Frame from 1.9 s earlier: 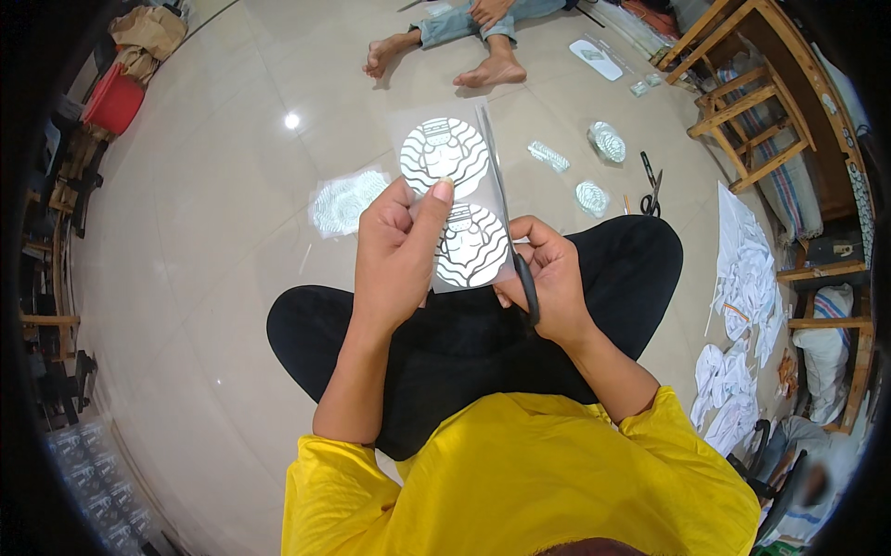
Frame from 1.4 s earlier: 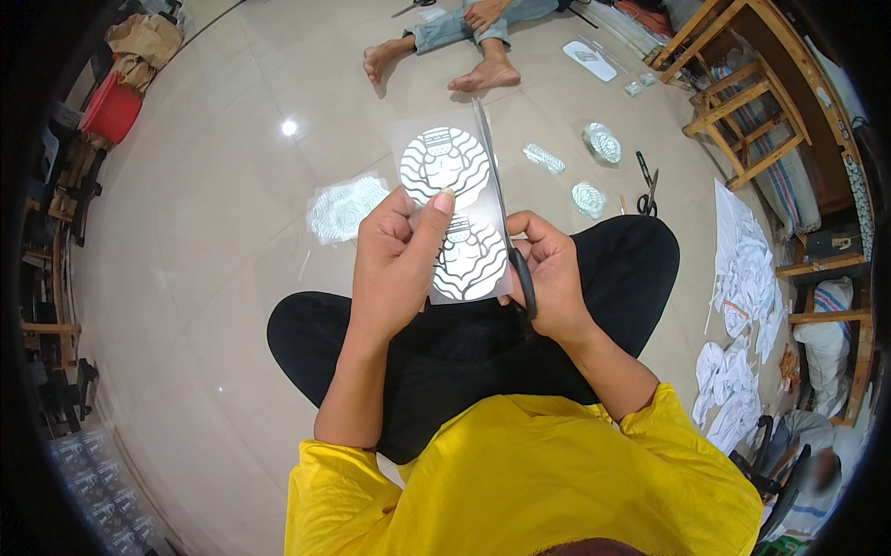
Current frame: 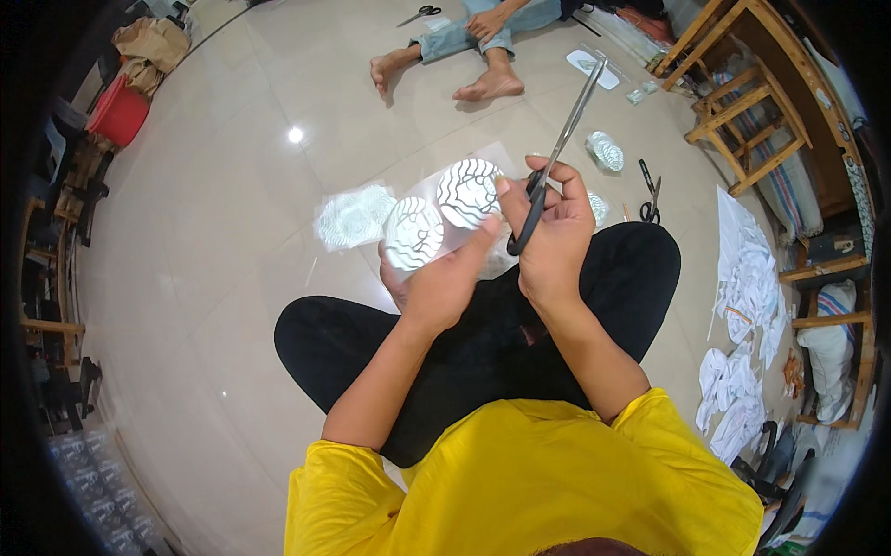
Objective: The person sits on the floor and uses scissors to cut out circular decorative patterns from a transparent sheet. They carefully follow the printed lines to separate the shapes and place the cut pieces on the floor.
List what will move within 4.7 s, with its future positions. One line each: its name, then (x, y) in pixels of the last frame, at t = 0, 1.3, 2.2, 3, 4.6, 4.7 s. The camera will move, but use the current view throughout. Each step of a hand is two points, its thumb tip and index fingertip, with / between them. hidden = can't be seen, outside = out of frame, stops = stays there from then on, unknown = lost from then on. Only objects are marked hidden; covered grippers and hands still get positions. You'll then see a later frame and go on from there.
black-handled scissors: (547, 170) (494, 273) (499, 249) (528, 183) (480, 283) (480, 284)
transparent sheet with two round prints: (443, 213) (381, 203) (397, 208) (416, 207) (434, 189) (434, 188)
left hand: (483, 214)/(475, 187) (413, 190)/(423, 170) (432, 202)/(443, 183) (434, 201)/(443, 181) unknown
right hand: (501, 184)/(525, 163) (475, 302)/(482, 277) (477, 280)/(483, 254) (489, 207)/(504, 175) (462, 318)/(465, 290) (462, 317)/(465, 290)

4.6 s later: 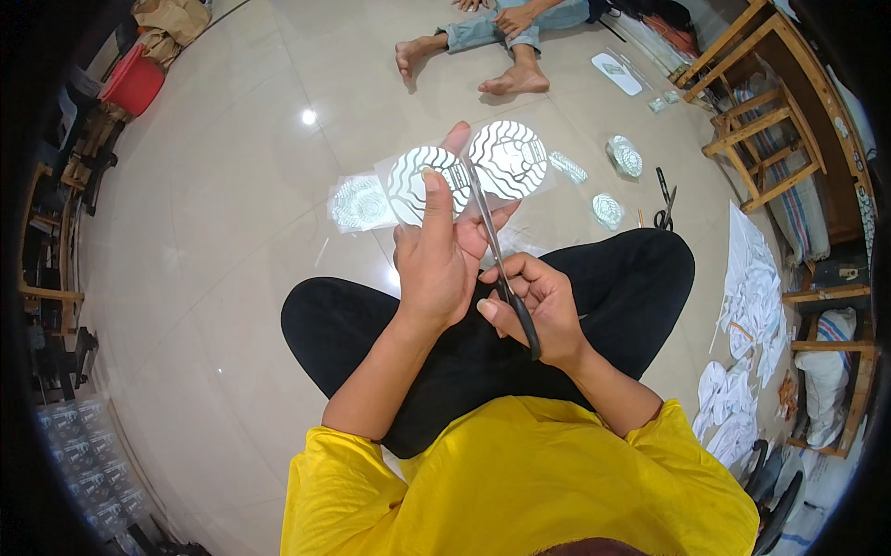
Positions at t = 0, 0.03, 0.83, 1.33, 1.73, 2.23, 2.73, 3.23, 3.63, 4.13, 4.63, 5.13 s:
black-handled scissors: (503, 275) (503, 275) (502, 271) (503, 261) (508, 257) (499, 258) (564, 220) (577, 217) (578, 213) (550, 217) (584, 207) (588, 200)
transparent sheet with two round prints: (468, 174) (468, 174) (472, 175) (481, 178) (491, 181) (481, 187) (530, 210) (550, 226) (560, 219) (551, 225) (551, 221) (608, 204)
right hand: (482, 309)/(487, 281) (482, 308)/(487, 281) (482, 304)/(487, 279) (483, 294)/(493, 268) (486, 284)/(501, 259) (483, 287)/(498, 266) (533, 224)/(554, 199) (551, 225)/(555, 202) (550, 224)/(559, 203) (534, 229)/(545, 214) (568, 218)/(588, 204) (576, 214)/(589, 205)

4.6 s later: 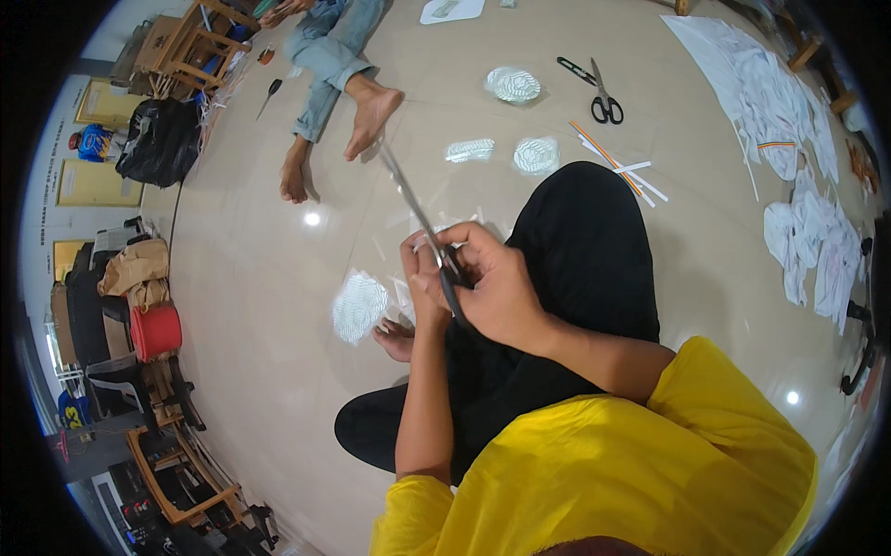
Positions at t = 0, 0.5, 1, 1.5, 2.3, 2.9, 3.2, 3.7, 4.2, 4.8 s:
black-handled scissors: (437, 253) (434, 244) (459, 240) (458, 244) (443, 253) (382, 231) (334, 268) (430, 353) (420, 351) (417, 352)
transparent sheet with two round prints: (448, 261) (525, 155) (532, 159) stops
transparent sheet with two round prints: (359, 306) (359, 306) (359, 306) (367, 298) (344, 290) (340, 311) (325, 330) (280, 350) stops
left hand: (421, 245)/(426, 236) (510, 148)/(503, 139) (358, 279)/(341, 268) (369, 309)/(345, 295) (334, 296)/(330, 278) (354, 326)/(338, 297) (328, 323)/(324, 294) (285, 344)/(281, 320) stops
right hand: (427, 281)/(441, 245) (427, 276)/(443, 243) (434, 266)/(443, 235) (433, 265)/(445, 240) (424, 283)/(433, 243) (359, 272)/(369, 227) (325, 300)/(324, 257) (430, 382)/(424, 355) (424, 380)/(416, 358) (421, 381)/(414, 359)

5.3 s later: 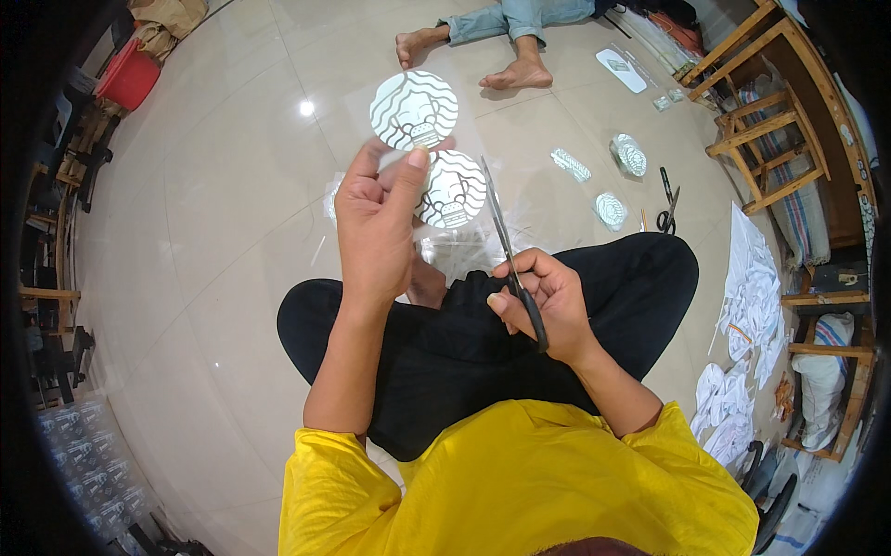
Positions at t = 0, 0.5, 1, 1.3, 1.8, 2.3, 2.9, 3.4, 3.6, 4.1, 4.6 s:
black-handled scissors: (511, 270) (514, 259) (519, 249) (518, 249) (525, 248) (531, 239) (522, 215) (278, 251) (296, 348) (288, 253) (342, 206)
transparent sheet with two round prints: (430, 150) (442, 156) (457, 165) (457, 168) (466, 181) (475, 191) (461, 203) (383, 397) (378, 406) (304, 374) (249, 312)
left hand: (422, 151)/(423, 129) (431, 155)/(430, 132) (445, 164)/(445, 139) (448, 169)/(449, 142) (458, 179)/(458, 151) (466, 192)/(467, 162) (461, 216)/(454, 183) (380, 401)/(372, 385) (374, 412)/(360, 388) (264, 470)/(255, 391) (243, 360)/(226, 310)
right hand: (492, 302)/(499, 277) (492, 293)/(500, 266) (496, 284)/(503, 257) (494, 283)/(503, 258) (495, 275)/(507, 248) (501, 264)/(510, 234) (501, 241)/(503, 215) (281, 287)/(268, 256) (319, 381)/(287, 350) (291, 305)/(272, 265) (315, 266)/(310, 211)

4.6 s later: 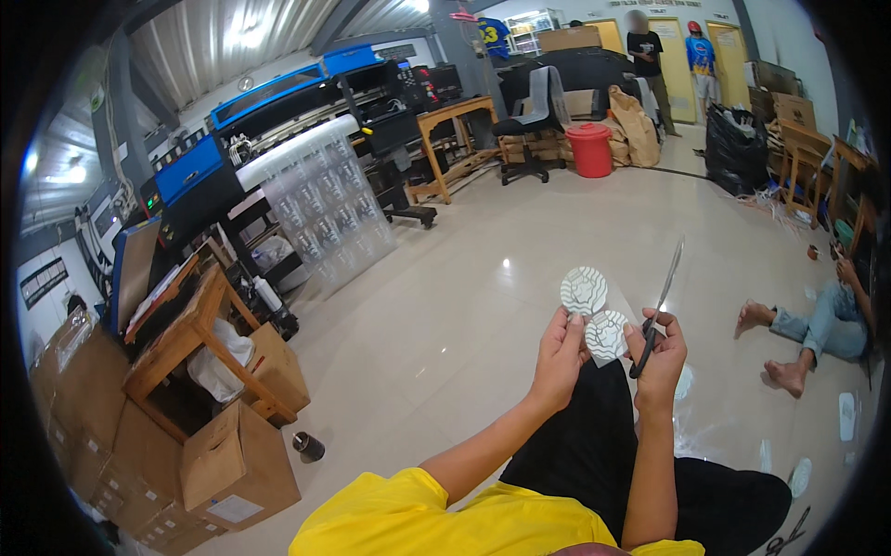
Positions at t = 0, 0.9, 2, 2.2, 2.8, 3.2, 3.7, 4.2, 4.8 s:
black-handled scissors: (653, 322) (693, 419) (664, 456) (664, 456) (664, 456) (663, 459) (665, 458) (673, 452) (675, 450)
transparent sheet with two round prints: (596, 313) (689, 315) (691, 365) (691, 365) (691, 364) (691, 363) (692, 368) (693, 373) (691, 381)
left hand: (578, 317)/(589, 304) (692, 315)/(704, 314) (692, 361)/(701, 362) (691, 362)/(701, 362) (693, 359)/(701, 360) (692, 358)/(701, 359) (692, 363)/(702, 363) (694, 368)/(706, 365) (692, 369)/(702, 374)
right hand: (628, 328)/(643, 314) (671, 419)/(686, 414) (638, 459)/(656, 450) (638, 459)/(656, 449) (638, 461)/(656, 452) (638, 462)/(654, 455) (640, 461)/(657, 454) (647, 454)/(662, 449) (650, 450)/(667, 448)

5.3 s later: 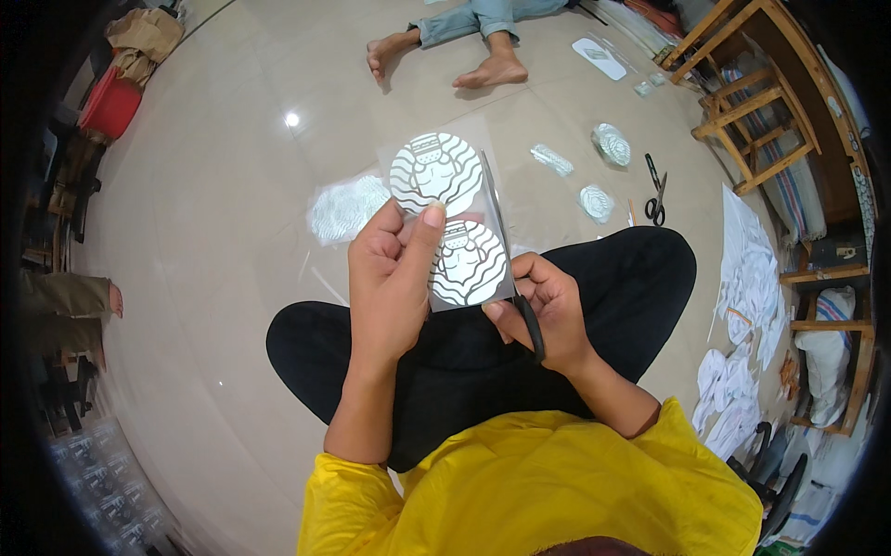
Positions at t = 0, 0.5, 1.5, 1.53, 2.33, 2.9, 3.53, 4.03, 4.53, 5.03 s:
black-handled scissors: (514, 284) (516, 270) (536, 219) (539, 215) (517, 324) (492, 312) (497, 311) (498, 308) (506, 302) (489, 305)
transparent sheet with two round prints: (450, 218) (460, 230) (434, 197) (432, 196) (430, 183) (444, 192) (461, 205) (471, 213) (491, 226) (457, 217)
left hand: (434, 202)/(451, 189) (448, 218)/(460, 202) (414, 202)/(422, 167) (411, 202)/(422, 168) (381, 200)/(413, 148) unknown
right hand: (486, 307)/(496, 286) (494, 296)/(500, 271) (491, 239)/(512, 203) (495, 235)/(515, 199) (496, 343)/(502, 316) (470, 348)/(477, 319) (474, 346)/(484, 319) (474, 343)/(485, 316) (478, 334)/(504, 304) (473, 343)/(498, 314)

